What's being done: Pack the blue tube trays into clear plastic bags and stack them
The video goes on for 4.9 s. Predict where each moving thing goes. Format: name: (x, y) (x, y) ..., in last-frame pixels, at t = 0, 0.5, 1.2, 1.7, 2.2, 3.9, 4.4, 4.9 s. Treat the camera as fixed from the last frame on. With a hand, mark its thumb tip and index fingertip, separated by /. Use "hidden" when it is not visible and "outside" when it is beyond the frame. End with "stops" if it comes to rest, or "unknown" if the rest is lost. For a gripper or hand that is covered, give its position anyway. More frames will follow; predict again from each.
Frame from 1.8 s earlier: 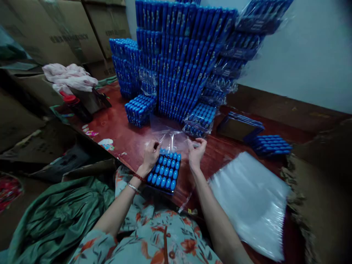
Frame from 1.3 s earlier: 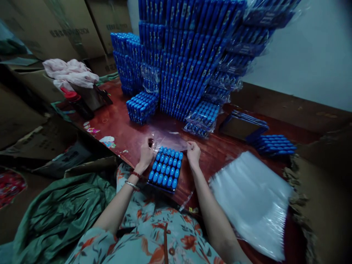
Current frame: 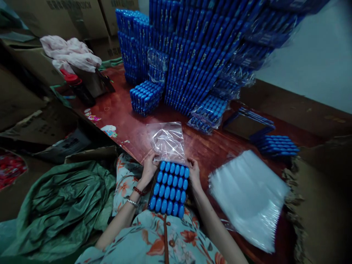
tray of blue tubes: (170, 188) (169, 188) (169, 183) (166, 182) (170, 152) (170, 158) (168, 157) (169, 151)
clear plastic bag: (167, 143) (168, 147) (171, 162) (165, 180) (170, 152) (169, 148) (169, 146) (173, 147)
left hand: (158, 161)/(161, 156) (155, 166)/(157, 167) (147, 185)/(155, 184) (142, 209)/(147, 212) (150, 168)/(155, 172) (158, 113)/(162, 125) (145, 112)/(158, 118) (160, 143)/(173, 149)
right hand: (186, 162)/(187, 159) (189, 173)/(188, 165) (192, 192)/(185, 192) (185, 207)/(179, 202) (196, 169)/(191, 172) (160, 116)/(157, 117) unknown

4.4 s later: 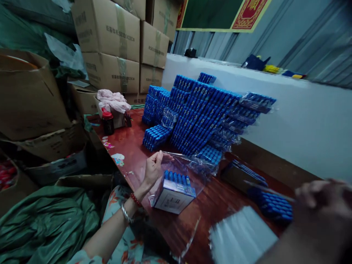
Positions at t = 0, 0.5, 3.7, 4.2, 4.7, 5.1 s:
tray of blue tubes: (175, 192) (173, 188) (223, 178) (215, 148) stops
clear plastic bag: (173, 183) (176, 185) (223, 178) (215, 148) stops
left hand: (163, 151)/(170, 157) (171, 178)/(179, 186) (223, 184)/(223, 161) (171, 140)/(160, 128) (160, 143)/(146, 127) (159, 143)/(145, 128)

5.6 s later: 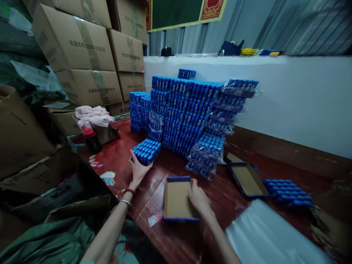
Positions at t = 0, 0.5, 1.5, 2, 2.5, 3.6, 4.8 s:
block of blue tubes: (147, 151) (157, 183) (160, 197) (170, 236) (174, 231) stops
blue cardboard tray: (180, 199) (160, 197) (158, 223) outside outside outside outside
clear plastic bag: hidden hidden hidden outside outside (257, 262) (174, 211)
left hand: (152, 162)/(129, 151) (161, 199)/(139, 185) (160, 190)/(155, 178) (161, 225)/(154, 209) (161, 222)/(152, 204) (219, 217)/(225, 222) (167, 174)/(168, 177)
right hand: (191, 189)/(189, 182) (173, 182)/(173, 177) (173, 182)/(172, 176) (194, 217)/(191, 225) (254, 261)/outside (240, 218)/(236, 222) (196, 182)/(196, 179)

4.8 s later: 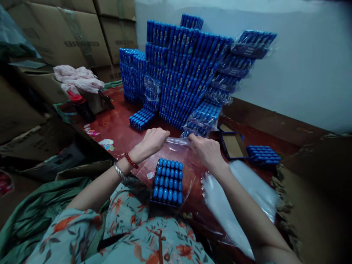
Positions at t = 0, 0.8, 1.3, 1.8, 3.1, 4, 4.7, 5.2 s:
block of blue tubes: (168, 181) (167, 183) (168, 201) (167, 199) (166, 196) (166, 150) stops
blue cardboard tray: (167, 201) (165, 204) (167, 211) (166, 210) (166, 208) (156, 163) (155, 162) (153, 164)
clear plastic bag: (171, 163) (168, 157) (167, 159) (167, 157) (167, 192) (166, 147) (166, 145) (165, 148)
left hand: (164, 137)/(165, 140) (156, 160)/(159, 166) (153, 169)/(154, 173) (152, 178)/(155, 178) unknown
right hand: (191, 143)/(190, 141) (183, 163)/(180, 167) (184, 166)/(183, 169) (182, 181)/(182, 184) (187, 221)/(191, 230) (191, 130)/(195, 132) (185, 122)/(182, 116) (167, 110)/(163, 112)

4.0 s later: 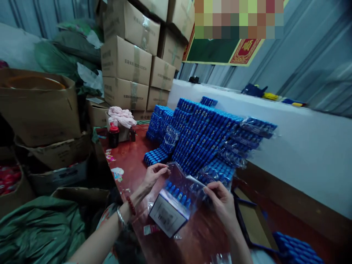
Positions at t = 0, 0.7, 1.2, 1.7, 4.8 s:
block of blue tubes: (174, 201) (177, 198) (176, 199) (174, 197) (168, 218)
blue cardboard tray: (168, 214) (168, 214) (163, 216) (161, 209) hidden
clear plastic bag: (174, 197) (175, 194) (174, 197) (174, 194) (168, 217)
left hand: (168, 168)/(167, 165) (172, 163)/(176, 165) (172, 167)/(176, 172) (164, 162)/(169, 167) unknown
right hand: (204, 187)/(207, 190) (199, 177)/(197, 171) (184, 160)/(180, 160) unknown

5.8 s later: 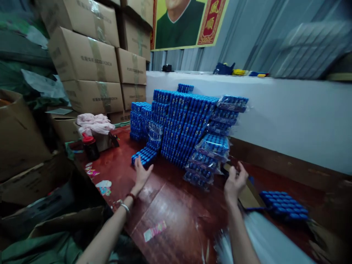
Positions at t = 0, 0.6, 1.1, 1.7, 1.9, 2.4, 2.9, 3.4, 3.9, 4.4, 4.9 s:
block of blue tubes: (144, 156) (145, 156) (135, 185) (142, 216) (146, 215) (149, 211) (152, 217) (152, 218) (159, 208) (158, 221) (162, 223)
blue cardboard tray: (249, 194) (247, 192) (216, 202) (162, 219) (164, 221) (161, 224) (154, 238) (153, 241) (155, 245) (157, 248) (162, 250)
left hand: (152, 165)/(140, 156) (147, 166)/(131, 154) (139, 199)/(115, 185) (147, 235)/(116, 219) (150, 237)/(122, 218) (152, 236)/(131, 212) (156, 245)/(138, 219) (153, 247)/(136, 222) (155, 215)/(155, 197) (160, 218)/(153, 202) (156, 218)/(155, 201)
right hand: (231, 167)/(235, 161) (255, 197)/(260, 199) unknown

